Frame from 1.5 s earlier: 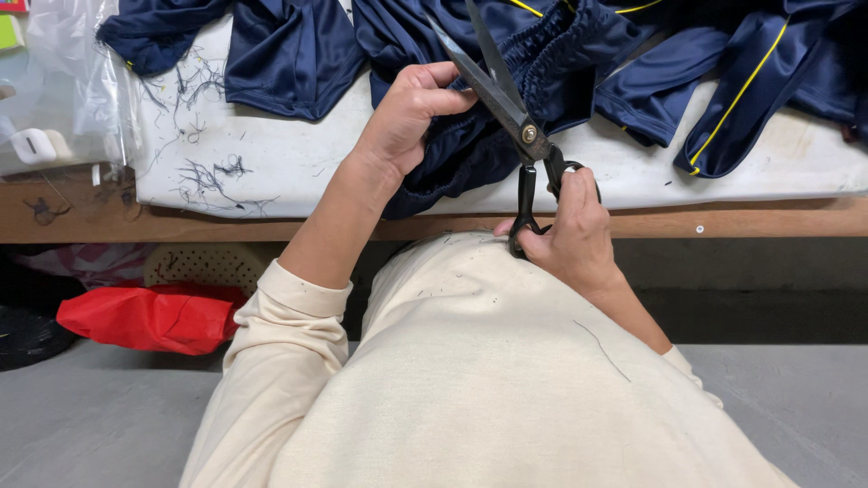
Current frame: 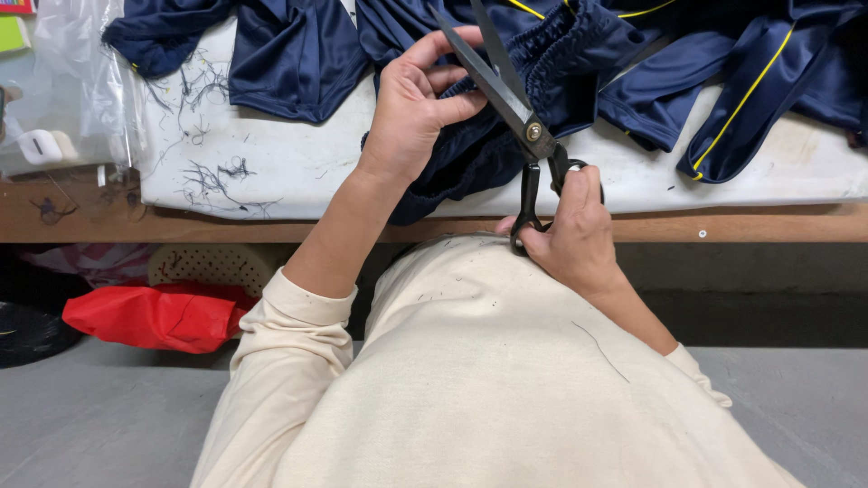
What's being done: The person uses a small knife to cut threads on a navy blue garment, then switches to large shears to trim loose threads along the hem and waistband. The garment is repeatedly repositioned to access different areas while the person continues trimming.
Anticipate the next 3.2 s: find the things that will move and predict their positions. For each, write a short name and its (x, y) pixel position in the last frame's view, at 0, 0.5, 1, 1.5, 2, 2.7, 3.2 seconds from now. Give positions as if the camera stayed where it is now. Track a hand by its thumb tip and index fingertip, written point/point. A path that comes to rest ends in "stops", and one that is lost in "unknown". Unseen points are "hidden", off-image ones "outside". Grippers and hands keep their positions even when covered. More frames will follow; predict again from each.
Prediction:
large black-handled shears: (533, 133) (666, 125) outside (757, 101) (609, 45) (594, 44) (751, 124)
navy track pants with yellow piping: (529, 75) (472, 33) outside outside outside stops
navy track pants with yellow piping: hidden hidden hidden outside outside (492, 96) (545, 125)
left hand: (487, 98)/(484, 42) (479, 118)/(508, 57) outside unknown
right hand: (494, 219)/(556, 185) (595, 194)/(622, 181) (760, 202)/(782, 193) (653, 176)/(674, 152) (568, 143)/(571, 126) (596, 139)/(584, 131) (675, 240)/(696, 218)

